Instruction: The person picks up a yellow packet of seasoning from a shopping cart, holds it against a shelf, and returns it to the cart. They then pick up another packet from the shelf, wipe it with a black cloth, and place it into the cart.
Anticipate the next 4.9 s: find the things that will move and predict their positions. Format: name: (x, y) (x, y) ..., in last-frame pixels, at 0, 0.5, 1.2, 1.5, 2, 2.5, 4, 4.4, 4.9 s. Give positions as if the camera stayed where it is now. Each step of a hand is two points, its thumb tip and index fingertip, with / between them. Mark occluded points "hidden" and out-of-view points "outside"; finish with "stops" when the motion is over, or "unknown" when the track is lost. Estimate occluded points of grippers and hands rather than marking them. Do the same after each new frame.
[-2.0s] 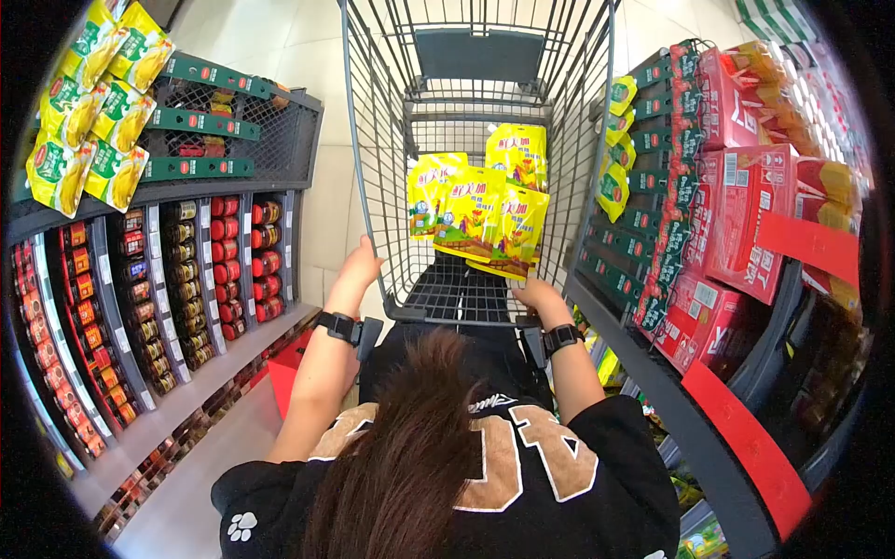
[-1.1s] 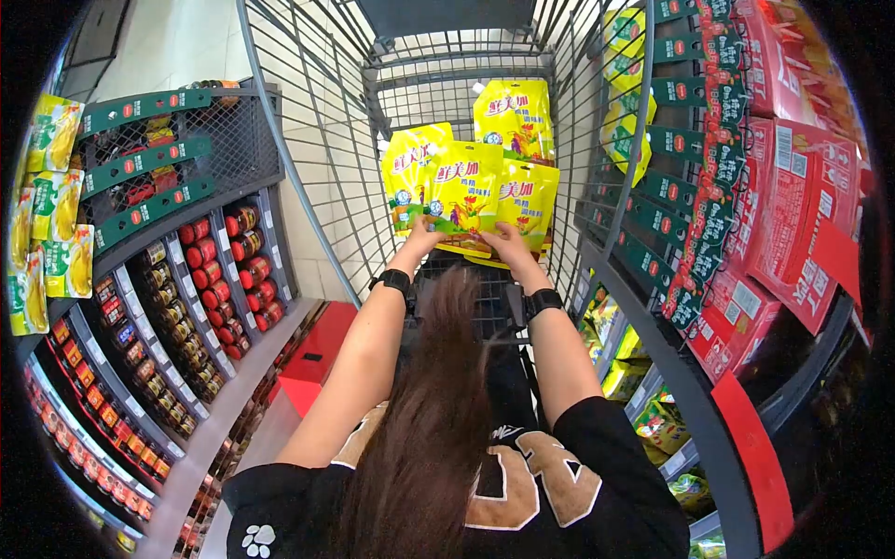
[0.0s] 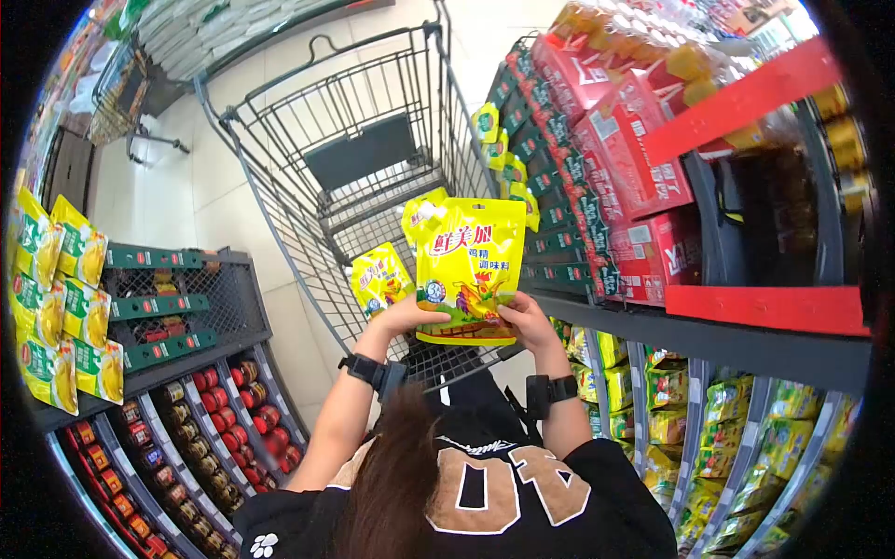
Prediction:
yellow spouted seasoning packet: (470, 271) (619, 340) (661, 371) (676, 335) (669, 327) (631, 329) (670, 311) stops
left hand: (450, 318)/(452, 292) (581, 386)/(583, 354) (635, 381)/(637, 371) (653, 336)/(655, 321) (649, 314)/(652, 303) (609, 321)/(610, 309) (434, 301)/(424, 298) (452, 311)/(437, 306) (446, 307)/(432, 292)
right hand: (499, 309)/(492, 294) (603, 396)/(606, 365) (642, 411)/(643, 393) (653, 377)/(651, 362) (660, 364)/(652, 350) (623, 365)/(621, 352) (471, 296)/(479, 286) (471, 305)/(471, 306) (505, 292)/(499, 292)

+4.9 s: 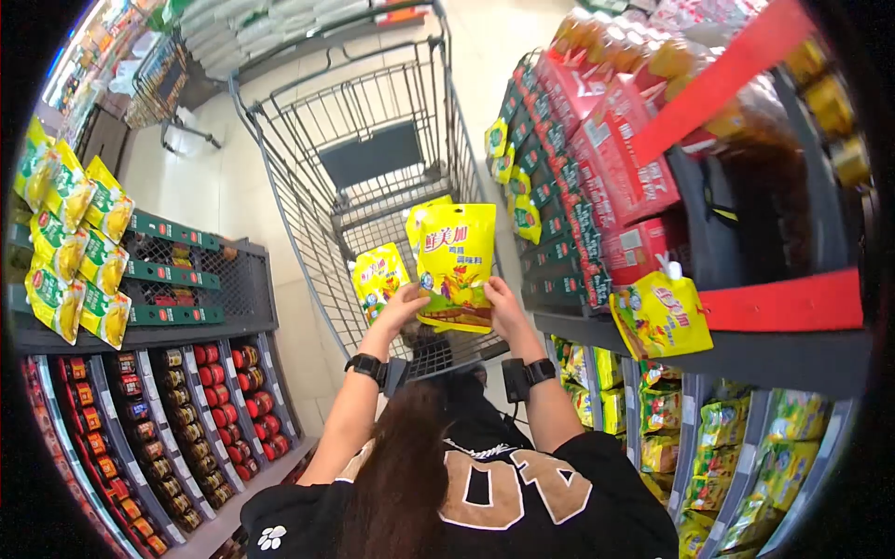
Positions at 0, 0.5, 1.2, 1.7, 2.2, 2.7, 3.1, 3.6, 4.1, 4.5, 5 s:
yellow spouted seasoning packet: (456, 266) (671, 336) (845, 359) hidden hidden (857, 339) stops
yellow spouted seasoning packet: (380, 281) (380, 281) (380, 281) (380, 281) (380, 281) (380, 281) (380, 281) (380, 281) (382, 281) (384, 283) (399, 288)
left hand: (427, 294)/(418, 281) (596, 364)/(607, 332) (804, 361)/(822, 318) unknown
right hand: (484, 283)/(478, 283) (631, 409)/(642, 374) (793, 422)/(801, 399) unknown

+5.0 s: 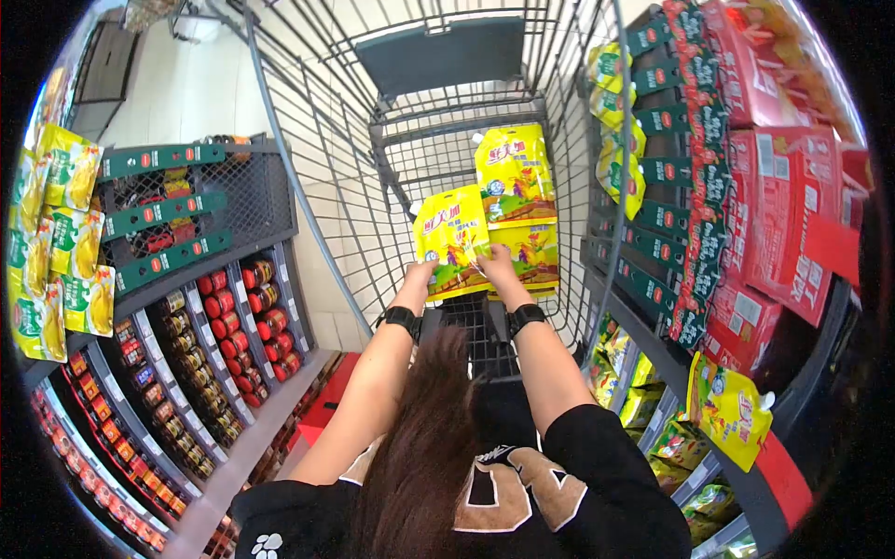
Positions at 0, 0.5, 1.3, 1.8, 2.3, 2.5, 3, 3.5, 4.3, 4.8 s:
yellow spouted seasoning packet: (453, 243) (489, 279) (710, 476) (748, 476) (742, 442) (754, 442) stops
yellow spouted seasoning packet: (513, 173) (513, 173) (513, 173) (513, 173) (513, 173) (513, 173) (513, 173) (511, 174) (522, 214) (695, 473)
left hand: (436, 259)/(437, 259) (460, 303)/(456, 288) (689, 479)/(699, 466) (744, 465)/(752, 448) (728, 433)/(738, 417) (681, 396)/(689, 378) (514, 305)/(503, 290) (483, 209)/(469, 200) (491, 265)/(489, 233) (655, 512)/(682, 459)
right hand: (477, 254)/(484, 247) (514, 304)/(519, 292) (678, 487)/(688, 474) (716, 503)/(721, 494) (704, 462)/(709, 453) (661, 427)/(660, 416) (582, 343)/(575, 327) (543, 215)/(537, 216) (563, 250)/(568, 227) (666, 510)/(694, 480)

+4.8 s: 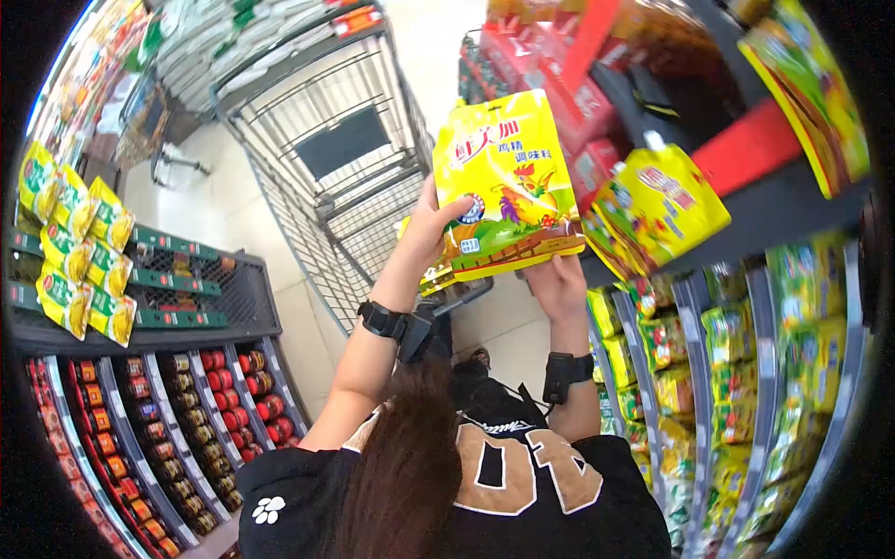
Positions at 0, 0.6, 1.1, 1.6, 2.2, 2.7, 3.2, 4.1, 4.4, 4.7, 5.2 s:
yellow spouted seasoning packet: (506, 184) (702, 274) (713, 195) (708, 187) (698, 188) (705, 176) stops
yellow spouted seasoning packet: (428, 244) (428, 244) (428, 244) (428, 244) (428, 244) (428, 244) (424, 237) (419, 223) (484, 260) (603, 336) (675, 414)
left hand: (472, 200)/(464, 170) (666, 258)/(674, 213) (681, 164)/(680, 137) (683, 149)/(682, 127) (628, 182)/(628, 172) (437, 222)/(435, 220) (408, 253)/(398, 258) (419, 212)/(406, 197) (452, 272)/(459, 250) (567, 371)/(572, 321) (638, 456)/(653, 406)
right hand: (558, 256)/(556, 218) (678, 315)/(678, 292) (714, 235)/(713, 225) (707, 224)/(704, 218) (631, 276)/(631, 270) (486, 257)/(481, 255) (445, 255)/(454, 249) (437, 240)/(439, 226) (519, 295)/(520, 268) (622, 385)/(633, 342) (665, 455)/(688, 411)

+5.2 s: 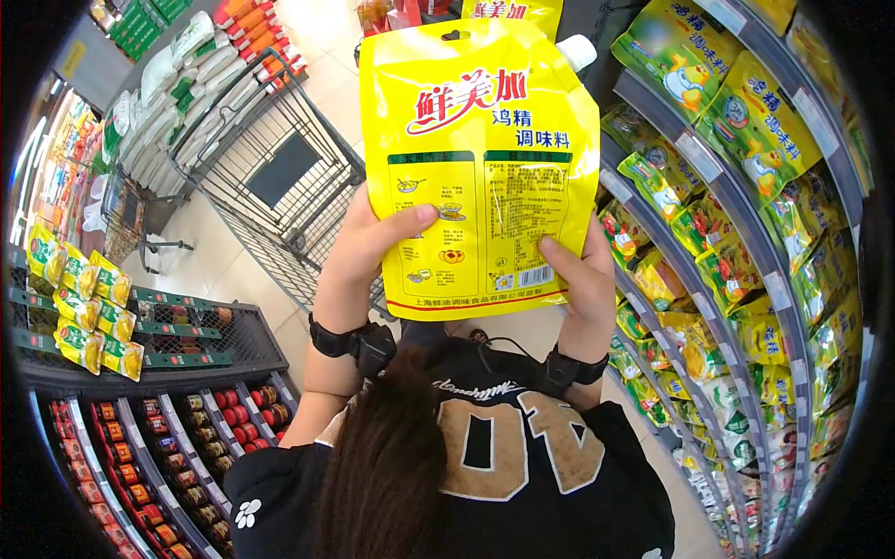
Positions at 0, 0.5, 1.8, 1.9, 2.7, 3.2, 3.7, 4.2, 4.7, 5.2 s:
yellow spouted seasoning packet: (480, 170) (495, 175) (479, 166) (458, 147) (520, 115) (502, 91) (466, 67) outside outside (479, 1)
right hand: (541, 247)/(546, 191) (557, 265)/(565, 204) (549, 244)/(548, 200) (562, 230)/(550, 185) (539, 223)/(525, 175) (528, 191)/(534, 158) (529, 121)/(524, 97) (507, 40)/(519, 24) (511, 32)/(524, 18) (510, 43)/(526, 26)

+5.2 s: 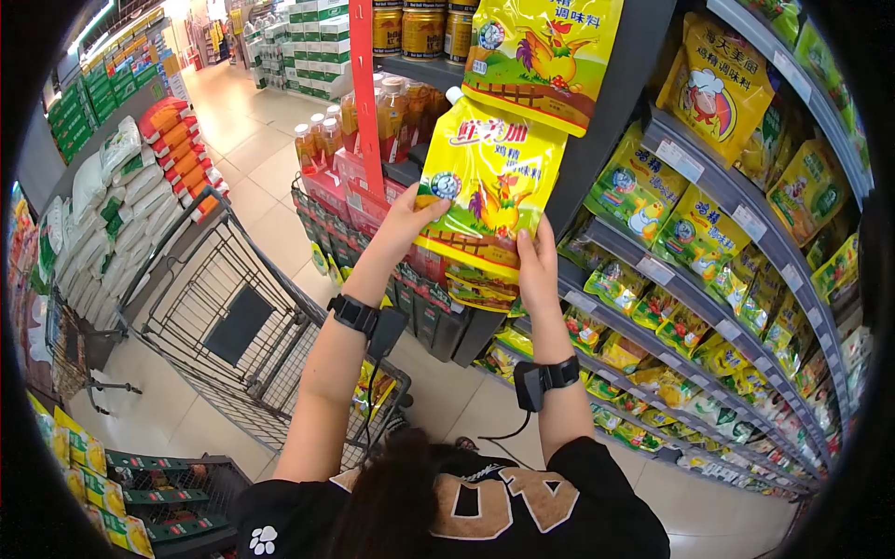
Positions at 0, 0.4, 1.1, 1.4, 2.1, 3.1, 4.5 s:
yellow spouted seasoning packet: (541, 49) (541, 49) (541, 49) (541, 49) (538, 31) outside hidden
yellow spouted seasoning packet: (489, 184) (497, 185) (500, 156) (494, 175) (473, 183) (494, 141) (492, 161)
left hand: (448, 202)/(448, 187) (458, 208)/(457, 196) (464, 159)/(465, 149) (454, 183)/(455, 174) (428, 203)/(429, 191) (447, 159)/(447, 148) (442, 166)/(446, 156)
right hand: (523, 231)/(529, 206) (523, 234)/(527, 215) (534, 190)/(542, 170) (522, 214)/(525, 195) (573, 119)/(577, 125) (702, 26)/(643, 5) unknown

